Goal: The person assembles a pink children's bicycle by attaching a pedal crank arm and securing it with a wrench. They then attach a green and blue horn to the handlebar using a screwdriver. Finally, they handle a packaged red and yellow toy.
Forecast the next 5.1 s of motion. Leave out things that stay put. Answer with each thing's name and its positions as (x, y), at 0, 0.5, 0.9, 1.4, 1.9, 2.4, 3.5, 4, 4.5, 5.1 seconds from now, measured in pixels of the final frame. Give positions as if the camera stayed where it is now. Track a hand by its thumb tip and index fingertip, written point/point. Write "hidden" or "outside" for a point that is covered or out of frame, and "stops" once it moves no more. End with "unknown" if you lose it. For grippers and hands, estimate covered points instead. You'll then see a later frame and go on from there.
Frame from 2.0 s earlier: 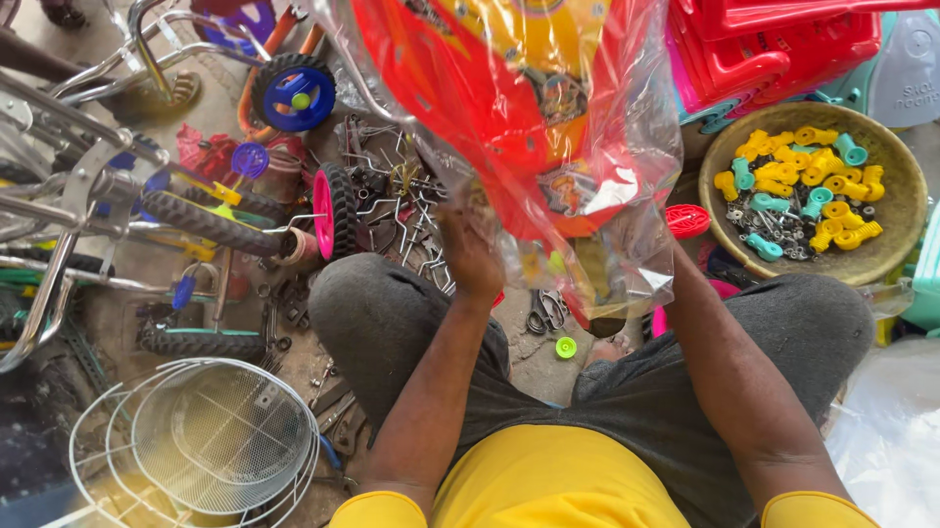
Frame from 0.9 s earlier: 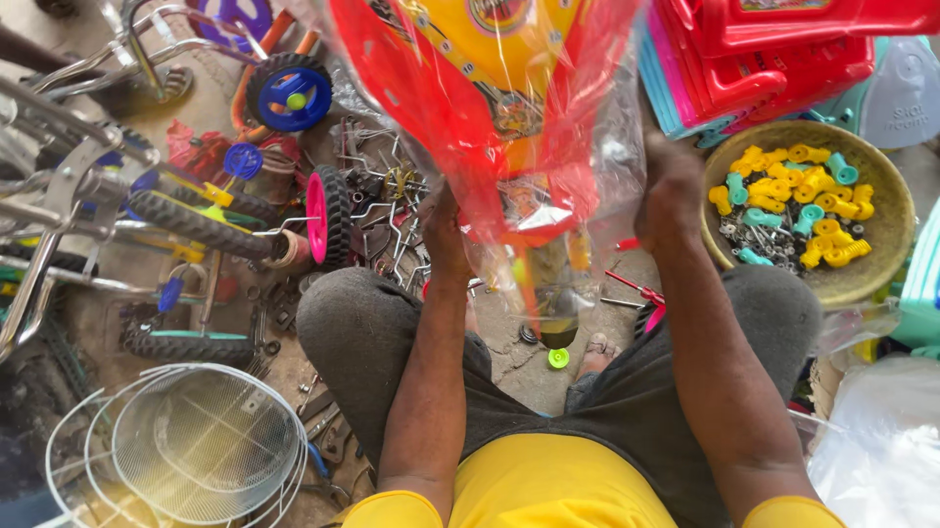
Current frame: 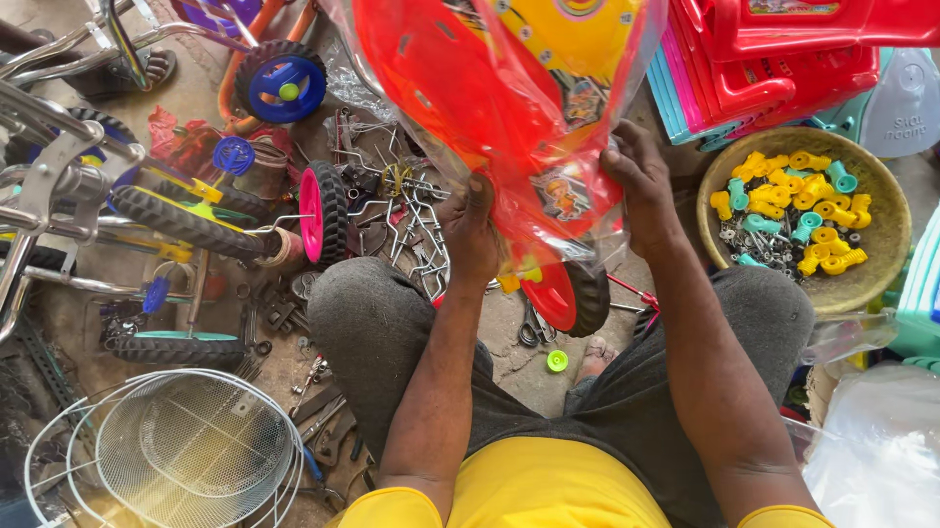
tricycle with plastic-wrapped red and yellow front fairing: (507, 117) (527, 109) (537, 107) (550, 111) (540, 98) (526, 112) (495, 123) (500, 125) (513, 125) (526, 116)
left hand: (473, 183)/(487, 208) (468, 185)/(499, 183) (471, 183)/(499, 162) (510, 180)/(524, 212) (493, 192)/(518, 198) (468, 194)/(501, 185) (436, 182)/(462, 184) (439, 180)/(476, 182) (445, 176)/(482, 183) (472, 187)/(478, 206)
right hand: (615, 153)/(611, 120) (624, 145)/(597, 133) (630, 139)/(597, 132) (627, 126)/(599, 123) (629, 130)/(600, 120) (630, 146)/(590, 146) (601, 169)/(571, 155) (629, 160)/(580, 138) (606, 161)/(586, 154) (618, 135)/(604, 141)

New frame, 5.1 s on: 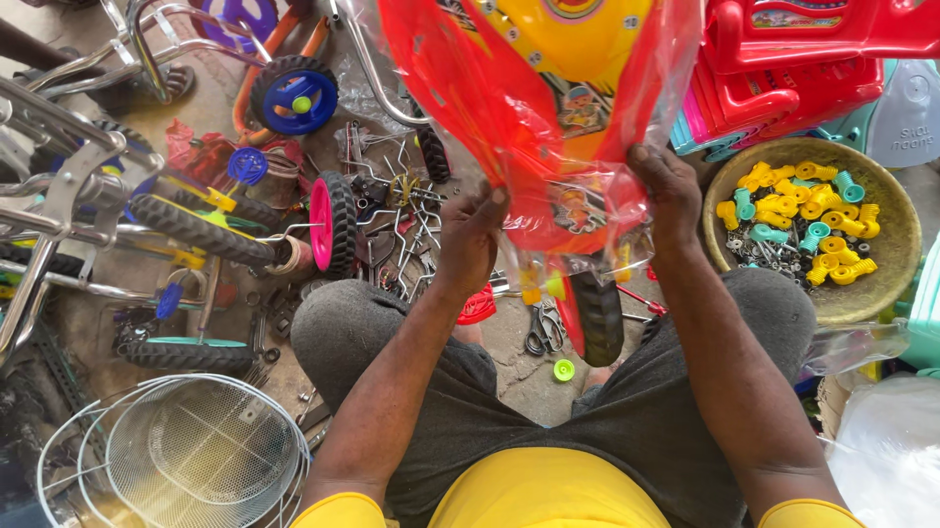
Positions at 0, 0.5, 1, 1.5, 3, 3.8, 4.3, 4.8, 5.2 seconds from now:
tricycle with plastic-wrapped red and yellow front fairing: (551, 125) (580, 123) (584, 129) (586, 123) (562, 134) (555, 117) (489, 113) (370, 120) (342, 143)
left hand: (498, 191)/(502, 210) (520, 194)/(533, 201) (523, 191)/(538, 185) (508, 163)/(529, 171) (501, 165)/(524, 160) (494, 159)/(513, 147) (466, 142)/(466, 128) (394, 155)/(400, 145) (386, 165)/(396, 158)
right hand: (640, 145)/(625, 152) (669, 139)/(648, 138) (673, 132)/(650, 127) (667, 160)/(655, 159) (644, 151)/(629, 170) (640, 156)/(623, 158) (538, 233)/(551, 171) (461, 253)/(454, 186) (433, 295)/(409, 235)

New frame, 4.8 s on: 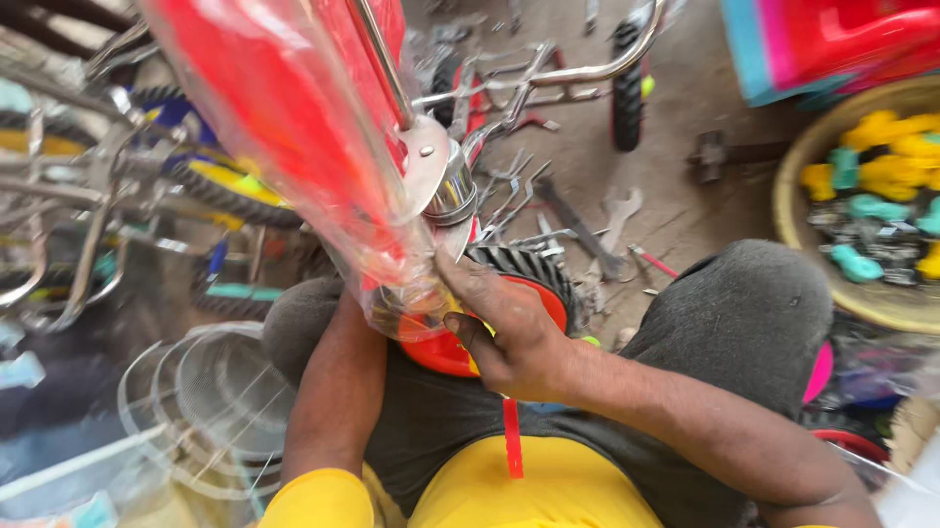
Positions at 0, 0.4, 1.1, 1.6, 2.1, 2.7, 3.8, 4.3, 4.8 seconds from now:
tricycle with plastic-wrapped red and yellow front fairing: (345, 154) (320, 181) (321, 184) (381, 146) (511, 137) (540, 182) (528, 161) (534, 153) (551, 153)
left hand: (390, 178)/(399, 161) (384, 188)/(397, 174) (380, 174)/(398, 164) (388, 176)/(409, 172) (461, 199)/(479, 193) (482, 228)/(508, 224) (493, 240)/(495, 225) (471, 229)/(498, 217) (471, 221)/(501, 198)
right hand: (463, 323)/(443, 256) (434, 366)/(393, 313) (431, 358)/(394, 305) (479, 286)/(492, 233) (716, 230)/(654, 203) (656, 216)/(646, 211) (643, 222)/(627, 214) (680, 204)/(650, 195) (680, 190)/(665, 217)

